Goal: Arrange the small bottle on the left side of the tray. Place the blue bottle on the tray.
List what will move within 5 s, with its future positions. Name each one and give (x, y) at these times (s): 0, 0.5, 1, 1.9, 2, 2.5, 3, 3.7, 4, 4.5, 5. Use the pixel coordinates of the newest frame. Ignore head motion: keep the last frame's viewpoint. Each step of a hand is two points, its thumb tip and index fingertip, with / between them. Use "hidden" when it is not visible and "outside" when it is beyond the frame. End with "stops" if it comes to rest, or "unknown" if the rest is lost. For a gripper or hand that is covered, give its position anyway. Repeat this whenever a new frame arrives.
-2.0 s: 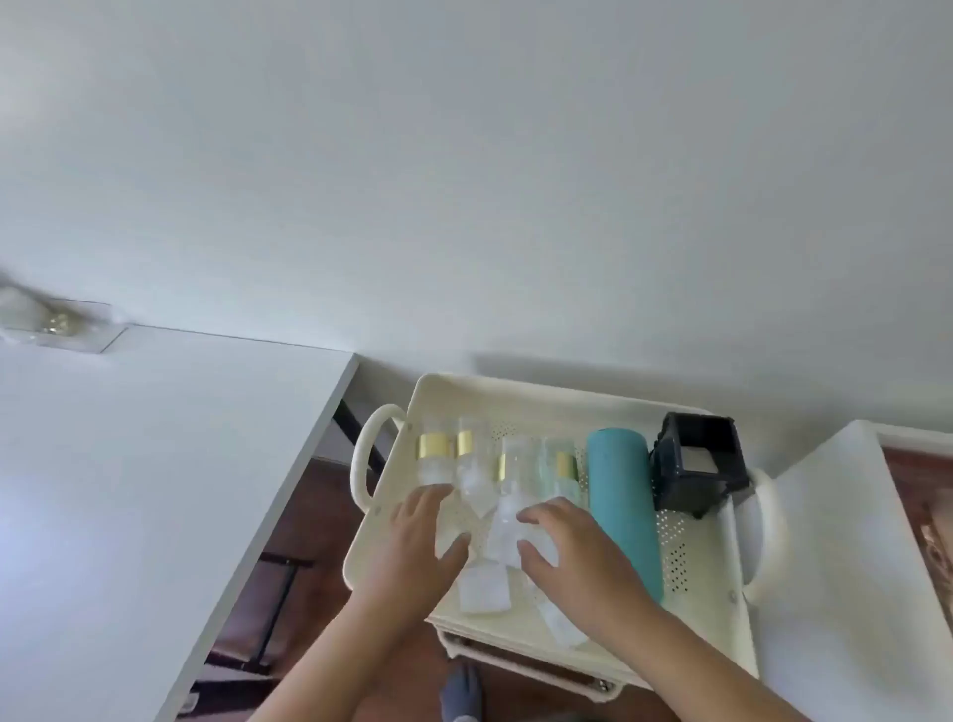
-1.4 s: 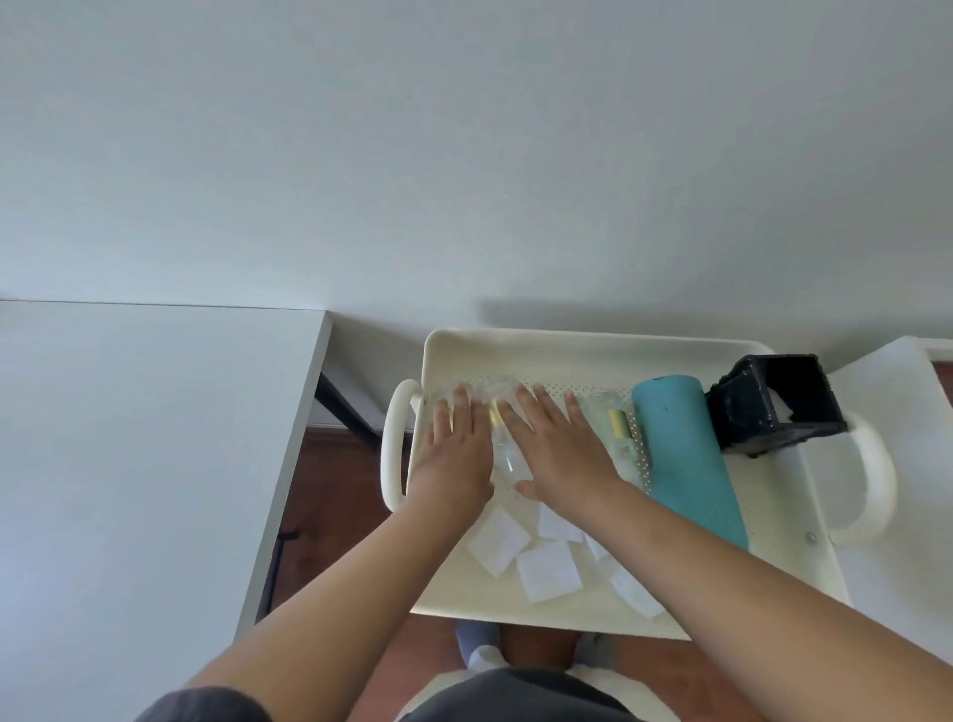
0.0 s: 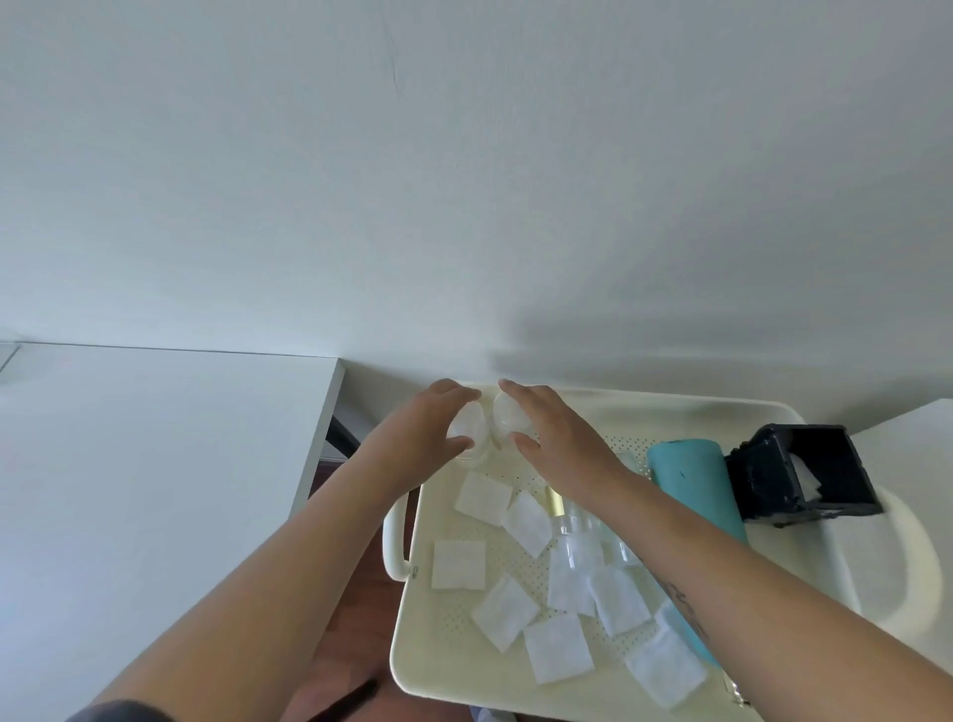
small clear bottle with white cap: (468, 429) (471, 414) (462, 407) stops
small clear bottle with white cap: (572, 524) (572, 524) (572, 524) (575, 496) (575, 490) (580, 456) (576, 424) (573, 417) stops
small greenish bottle with white cap: (625, 545) (625, 545) (625, 545) (627, 496) (631, 490) (632, 450) (624, 442) (619, 425) (633, 430) stops
blue bottle with gold cap: (700, 506) (700, 506) (700, 506) (700, 506) (700, 506) (700, 506) (700, 506) (700, 506) (700, 506) (708, 538) (715, 537)
left hand: (472, 438)/(479, 390) (472, 417)/(483, 369) (537, 469)/(533, 413) (595, 569)/(589, 491) (595, 564)/(591, 491) (587, 465)/(582, 423) (581, 443)/(583, 386) (569, 423)/(573, 382) (602, 490)/(602, 452) (650, 458)/(650, 392) (654, 535)/(695, 480)
right hand: (513, 431)/(504, 376) (513, 427)/(508, 374) (616, 462)/(618, 409) (613, 559)/(609, 504) (613, 550)/(612, 497) (619, 451)/(614, 424) (623, 449)/(624, 397) (621, 441)/(625, 384) (673, 523)/(676, 473) (676, 615)/(740, 552) (688, 613)/(759, 548)

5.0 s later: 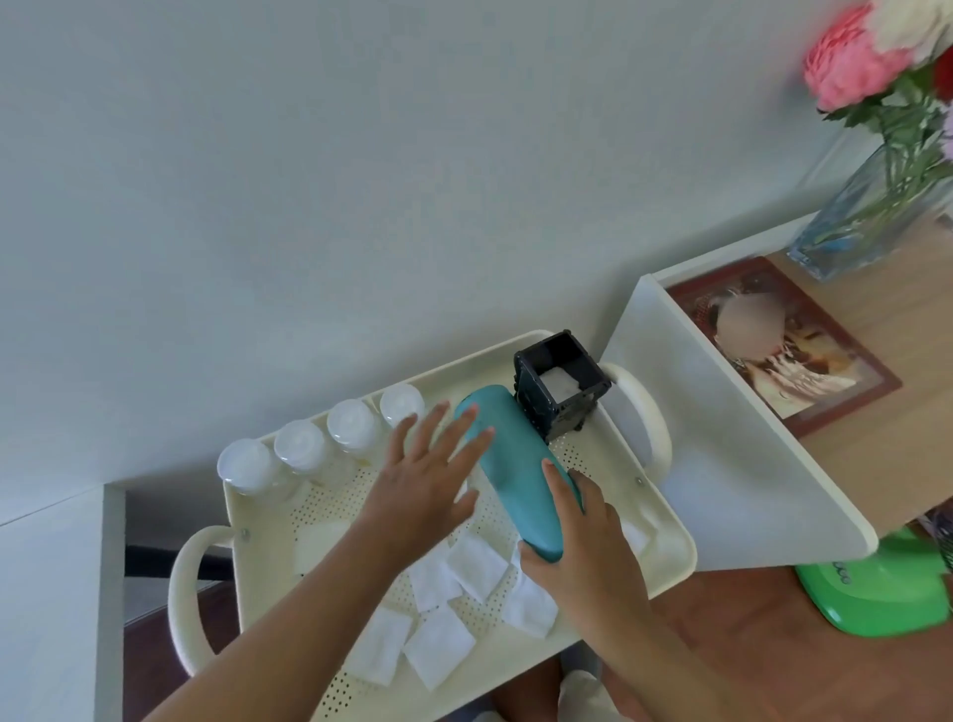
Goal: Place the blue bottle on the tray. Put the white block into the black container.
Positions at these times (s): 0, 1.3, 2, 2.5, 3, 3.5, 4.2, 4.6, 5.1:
blue bottle with gold cap: (518, 469) (481, 394) (464, 378) (469, 372) stops
white square cotton pad: (317, 546) (317, 546) (317, 546) (317, 546) (317, 546) (317, 546) (335, 538) (346, 545) (317, 545)
white square cotton pad: (383, 544) (383, 544) (383, 544) (383, 544) (383, 544) (383, 544) (378, 539) (392, 531) (393, 484)
left hand: (474, 495)/(484, 430) (498, 437)/(470, 361) (478, 397)/(450, 333) (472, 391)/(440, 332) (427, 416)/(400, 379) (329, 552)/(315, 531) (324, 559)/(322, 519) (331, 544)/(329, 516) (315, 532)/(312, 540)
right hand: (521, 546)/(547, 460) (493, 395)/(502, 351) (456, 340)/(447, 305) (476, 340)/(463, 303) (515, 350)/(510, 331) (410, 501)/(402, 494) (387, 543)/(388, 520) (407, 536)/(412, 530) (399, 499)/(408, 490)

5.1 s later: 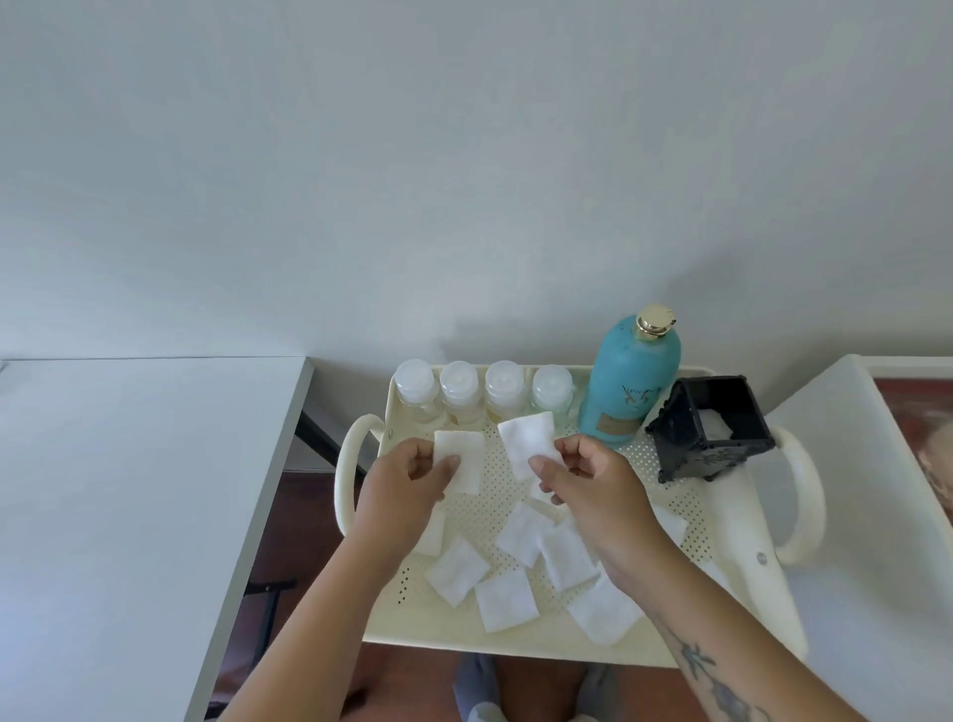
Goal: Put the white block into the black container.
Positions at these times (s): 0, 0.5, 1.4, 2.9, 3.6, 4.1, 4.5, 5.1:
white square cotton pad: (459, 462) (629, 471) (695, 426) (765, 403) (755, 389) (746, 399) (746, 416) (739, 417)
white square cotton pad: (530, 444) (700, 449) (726, 410) (756, 424) hidden hidden hidden hidden
left hand: (455, 453)/(450, 458) (600, 458)/(600, 454) (657, 416)/(658, 413) (744, 430)/(740, 416) (754, 423)/(735, 419) (786, 431)/(720, 437) (792, 437)/(707, 441) (752, 426)/(708, 433)
right hand: (534, 456)/(542, 453) (702, 463)/(705, 464) (746, 413)/(734, 427) (776, 454)/(765, 419) (770, 457)/(763, 420) (769, 449)/(763, 418) (772, 449)/(766, 419) (769, 456)/(765, 420)

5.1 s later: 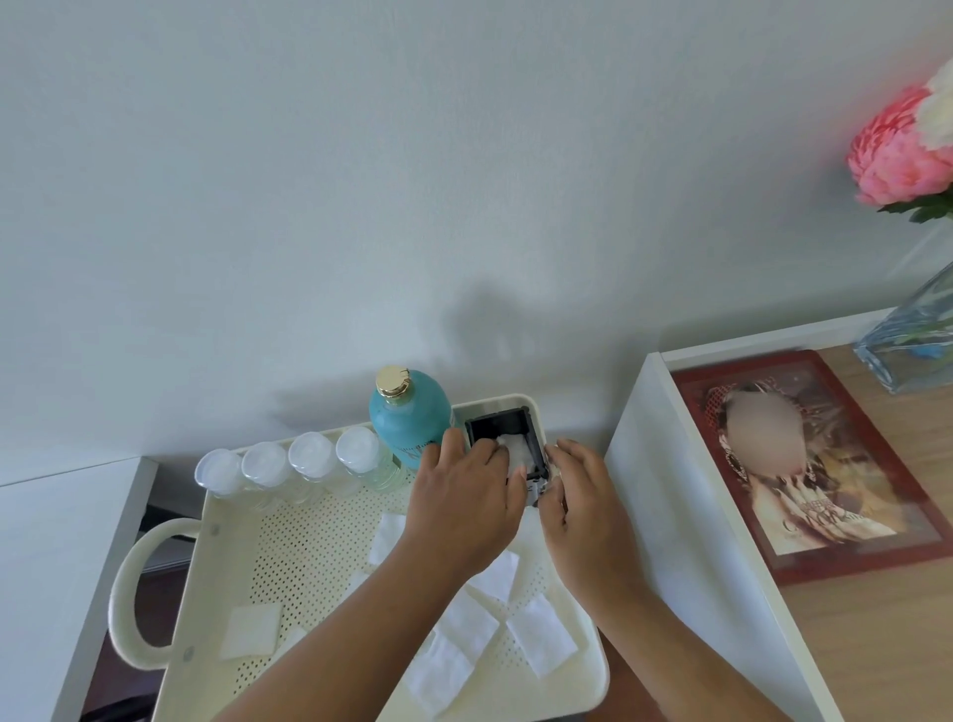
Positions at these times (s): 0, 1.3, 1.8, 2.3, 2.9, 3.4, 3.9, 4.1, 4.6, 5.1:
white square cotton pad: (250, 630) (265, 626) (284, 599) (309, 563) (403, 521) (428, 515) (497, 457) (511, 440) stops
white square cotton pad: hidden (347, 612) (349, 607) (399, 511) (505, 442) (498, 447) hidden hidden hidden hidden
left hand: (517, 461)/(500, 469) (257, 631)/(271, 589) (257, 601)/(272, 595) (301, 529)/(302, 533) (391, 492)/(393, 494) (413, 486)/(417, 486) (477, 427)/(478, 428) (495, 419)/(492, 402) (505, 480)/(504, 461) (530, 459)/(509, 468)
right hand: (555, 482)/(548, 445) (345, 608)/(356, 580) (354, 589)/(364, 579) (407, 496)/(398, 495) (502, 430)/(488, 411) (499, 454)/(505, 478) (557, 466)/(544, 439) (558, 484)/(548, 456) stops

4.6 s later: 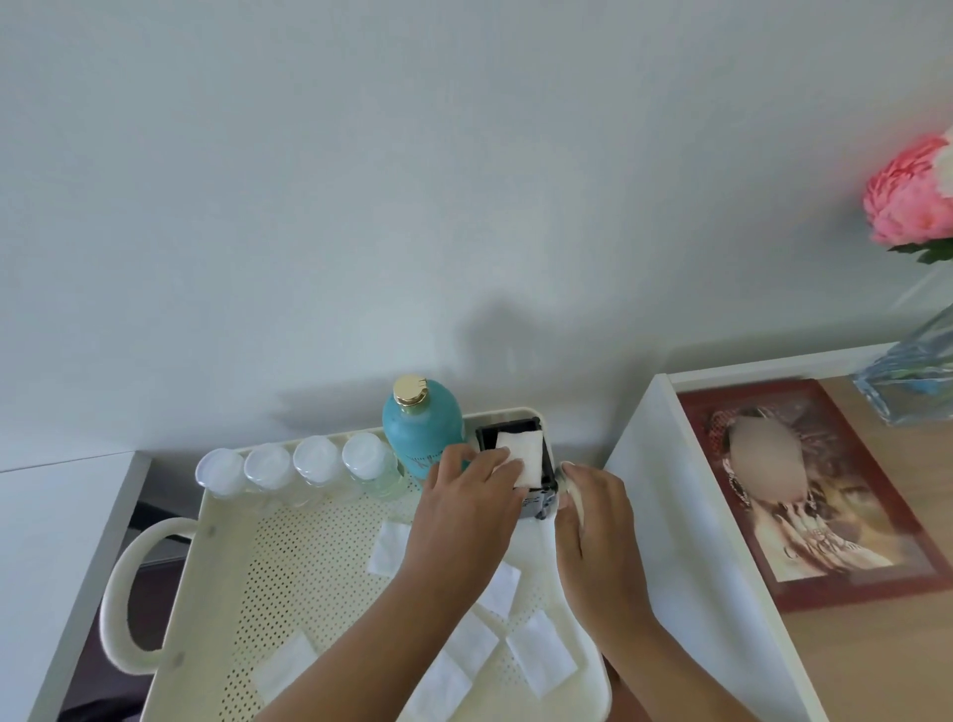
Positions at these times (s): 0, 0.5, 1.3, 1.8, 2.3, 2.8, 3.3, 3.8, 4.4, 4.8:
white square cotton pad: (284, 665) (284, 665) (284, 665) (284, 665) (288, 668) (280, 635) (408, 523) (440, 499) (489, 470) (516, 451)
white square cotton pad: (346, 696) (346, 696) (346, 696) (346, 696) (339, 703) (348, 626) (502, 448) (506, 460) (524, 462) hidden
left hand: (515, 495)/(515, 476) (543, 476)/(518, 483) (398, 575)/(393, 542) (279, 656)/(279, 624) (286, 663)/(283, 639) (291, 640)/(285, 614) (401, 514)/(395, 522) (428, 488)/(432, 494) (479, 459)/(468, 466) (503, 436)/(505, 449)
right hand: (567, 501)/(561, 470) (568, 498)/(561, 469) (532, 559)/(524, 514) (363, 661)/(360, 634) (325, 696)/(329, 660) (343, 635)/(351, 635) (511, 447)/(516, 455) (518, 457)/(529, 467) (548, 475)/(542, 448) (567, 507)/(560, 465)

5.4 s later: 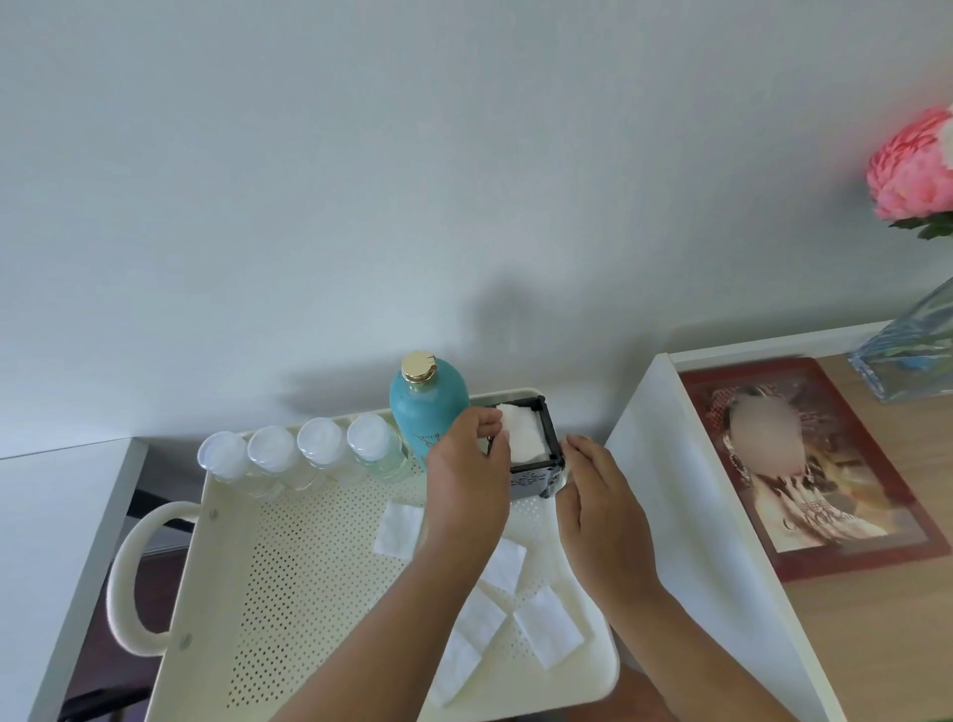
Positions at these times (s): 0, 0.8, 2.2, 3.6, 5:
white square cotton pad: hidden hidden (401, 620) (371, 617) (409, 524)
white square cotton pad: (454, 668) (454, 668) (454, 668) (443, 652) (524, 425)
left hand: (499, 428)/(501, 411) (524, 465)/(521, 443) (396, 599)/(388, 590) (365, 598)/(359, 595) (403, 495)/(401, 500)
right hand: (575, 485)/(567, 445) (574, 479)/(565, 442) (449, 639)/(446, 639) (442, 627)/(444, 634) (531, 437)/(528, 430)

